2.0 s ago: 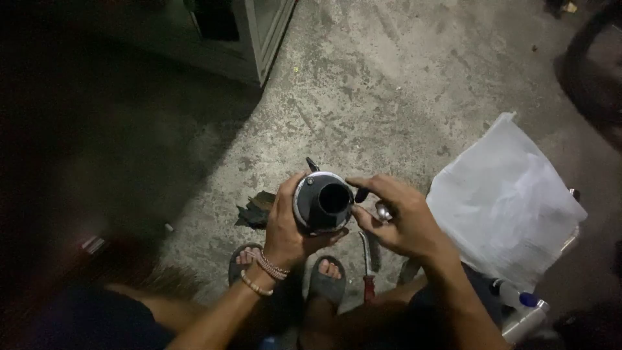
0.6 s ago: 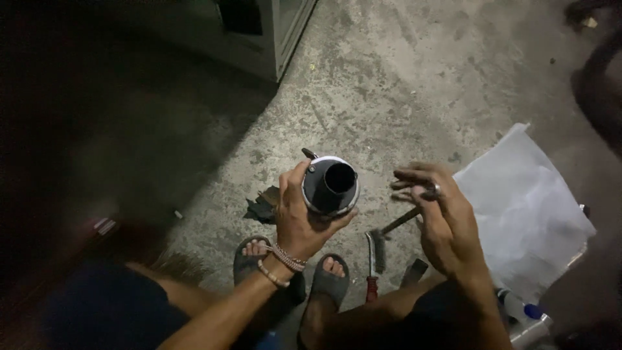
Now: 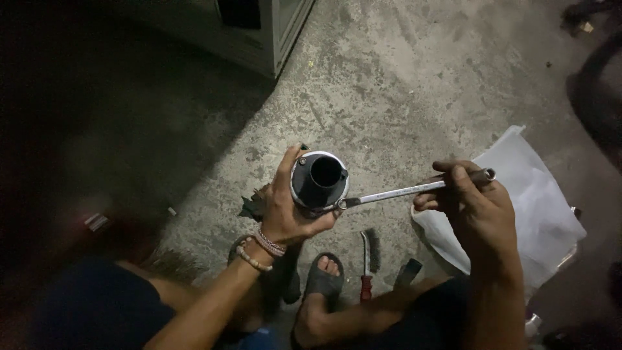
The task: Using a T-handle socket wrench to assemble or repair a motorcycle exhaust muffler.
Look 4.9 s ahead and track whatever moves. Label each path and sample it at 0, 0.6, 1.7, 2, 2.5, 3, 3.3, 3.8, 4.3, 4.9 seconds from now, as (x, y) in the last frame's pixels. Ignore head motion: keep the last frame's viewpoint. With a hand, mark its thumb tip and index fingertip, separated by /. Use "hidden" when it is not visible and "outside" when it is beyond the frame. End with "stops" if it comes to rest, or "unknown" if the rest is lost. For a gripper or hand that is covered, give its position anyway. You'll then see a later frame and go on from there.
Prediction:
metal exhaust muffler with black end cap: (320, 181) (326, 183) (329, 187) (334, 192) (330, 192) (331, 202) (334, 198) (323, 182) (316, 179) (301, 179)
silver double-ended ring wrench: (416, 190) (405, 195) (414, 221) (413, 219) (405, 215) (403, 213) (421, 226) (397, 245) (405, 217) (384, 218)
left hand: (339, 217)/(296, 146) (358, 211)/(312, 151) (356, 218)/(317, 157) (356, 219)/(325, 159) (373, 225)/(338, 169) (362, 216)/(345, 185) (361, 227)/(348, 184) (358, 199)/(329, 169) (345, 188)/(319, 158) (335, 169)/(310, 143)
right hand: (460, 168)/(437, 167) (447, 178)/(428, 175) (451, 220)/(440, 212) (455, 214)/(442, 207) (442, 195)/(442, 181) (434, 197)/(426, 189) (467, 213)/(454, 196) (433, 256)/(432, 237) (441, 213)/(436, 206) (459, 231)/(422, 200)

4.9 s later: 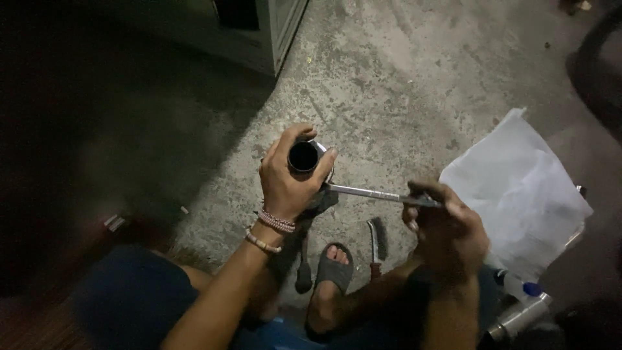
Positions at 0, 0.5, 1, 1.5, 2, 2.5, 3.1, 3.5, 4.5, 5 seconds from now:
metal exhaust muffler with black end cap: (307, 163) (313, 167) (318, 166) (323, 168) (326, 172) (336, 165) (341, 151) (349, 151) (343, 167) (341, 164)
silver double-ended ring wrench: (386, 196) (314, 271) (352, 267) (335, 258) (355, 253) (368, 248) (363, 247) (363, 236) (428, 200) (419, 201)
left hand: (338, 153)/(314, 130) (352, 173)/(332, 140) (328, 161)/(333, 140) (327, 165)/(339, 145) (353, 184)/(340, 152) (371, 170)/(350, 150) (362, 157)/(341, 111) (364, 154)/(353, 147) (360, 150)/(359, 138) (359, 152)/(358, 137)
right hand: (455, 202)/(420, 177) (335, 274)/(326, 260) (357, 287)/(341, 285) (335, 274)/(325, 249) (353, 249)/(354, 206) (360, 218)/(358, 195) (365, 193)/(357, 183) (364, 184)/(360, 182) (369, 186)/(374, 180) (358, 189)/(359, 183)

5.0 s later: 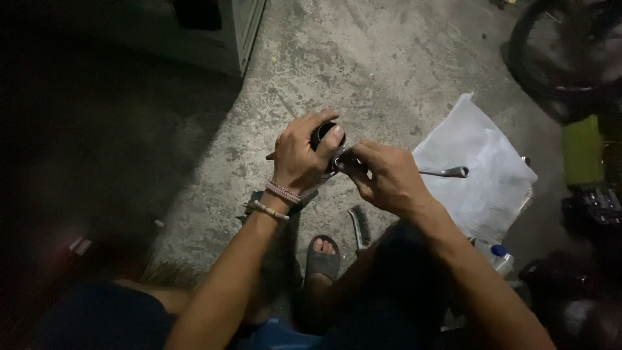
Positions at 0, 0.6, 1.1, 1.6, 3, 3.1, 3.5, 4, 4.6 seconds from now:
metal exhaust muffler with black end cap: (327, 144) (317, 149) (315, 152) (290, 158) (315, 157) (312, 147) (290, 142) (316, 140) (320, 138)
silver double-ended ring wrench: (400, 170) (396, 173) (389, 167) (363, 147) (430, 162) (394, 190) (355, 172) (387, 175) (391, 156)
left hand: (343, 129)/(339, 118) (352, 158)/(323, 130) (347, 178)/(325, 133) (316, 159)/(299, 130) (331, 152)/(322, 124) (336, 145)/(309, 122) (311, 133)/(298, 108) (335, 135)/(329, 109) (337, 137)/(330, 109)
right hand: (344, 167)/(344, 161) (338, 169)/(339, 170) (338, 175)/(336, 147) (363, 150)/(364, 136) (456, 102)/(459, 98) (405, 127)/(416, 125) (346, 177)/(339, 168) (333, 163)/(339, 152) (328, 170)/(336, 160)

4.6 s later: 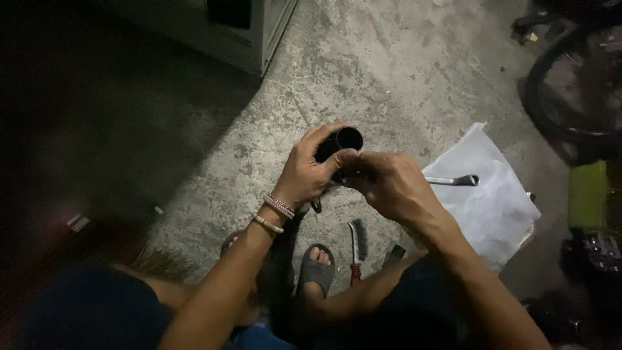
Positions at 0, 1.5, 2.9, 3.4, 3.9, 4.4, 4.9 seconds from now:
metal exhaust muffler with black end cap: (338, 152) (327, 168) (319, 187) (324, 198) (332, 211) (327, 201) (327, 203)
silver double-ended ring wrench: (408, 179) (399, 205) (356, 251) (356, 256) (356, 260) (356, 265) (350, 261)
left hand: (356, 153)/(352, 124) (336, 190)/(331, 146) (337, 183)/(327, 168) (348, 202)/(332, 183) (354, 219)/(345, 201) (348, 202)/(341, 192) (342, 207)/(344, 196)
right hand: (342, 185)/(351, 175) (399, 216)/(388, 199) (358, 266)/(352, 266) unknown

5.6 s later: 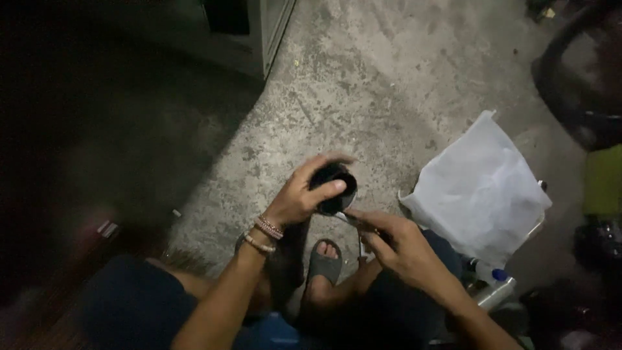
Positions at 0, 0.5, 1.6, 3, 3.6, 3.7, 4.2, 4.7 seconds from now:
silver double-ended ring wrench: (381, 233) (384, 230) (402, 211) (389, 253) (373, 238) (374, 233) (370, 225) (365, 227)
left hand: (338, 187)/(347, 162) (338, 181)/(340, 144) (363, 198)/(353, 182) (357, 180)/(344, 148) (336, 165)/(337, 154) (335, 164)/(337, 153) stops
right hand: (370, 239)/(349, 216) (365, 231)/(349, 215) (352, 223)/(356, 221) (337, 225)/(344, 217) (387, 208)/(371, 207) (411, 201)/(384, 196) (427, 203)/(393, 187) (396, 192)/(390, 197)

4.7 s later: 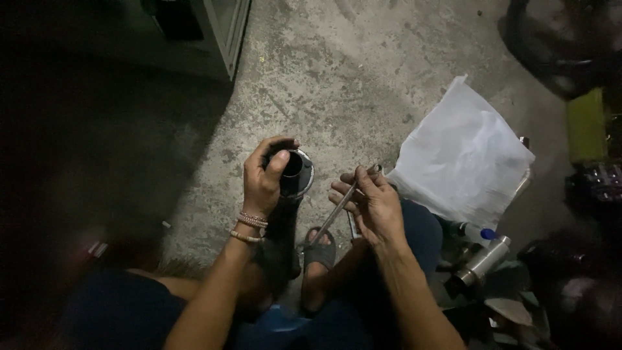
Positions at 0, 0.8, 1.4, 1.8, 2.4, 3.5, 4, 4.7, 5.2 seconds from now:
metal exhaust muffler with black end cap: (291, 175) (292, 176) (287, 174) (288, 176) (291, 170) (301, 164) (300, 168) (303, 166) (301, 163)
silver double-ended ring wrench: (339, 208) (342, 206) (331, 199) (332, 202) (329, 219) (360, 217) (362, 202) (369, 207) (368, 196)
left hand: (287, 151)/(294, 140) (289, 155)/(295, 141) (280, 151)/(288, 139) (277, 148)/(286, 138) (286, 146)/(292, 146) (309, 148)/(308, 147) (304, 149)/(306, 149) (300, 193)/(293, 134) (312, 196)/(289, 135)
right hand: (364, 169)/(361, 176) (358, 167)/(366, 178) (369, 187)/(356, 184) (366, 188)/(359, 181) (313, 193)/(303, 174) (304, 194)/(306, 192) (300, 192)/(306, 197) (310, 190)/(307, 189) (315, 188)/(325, 184)

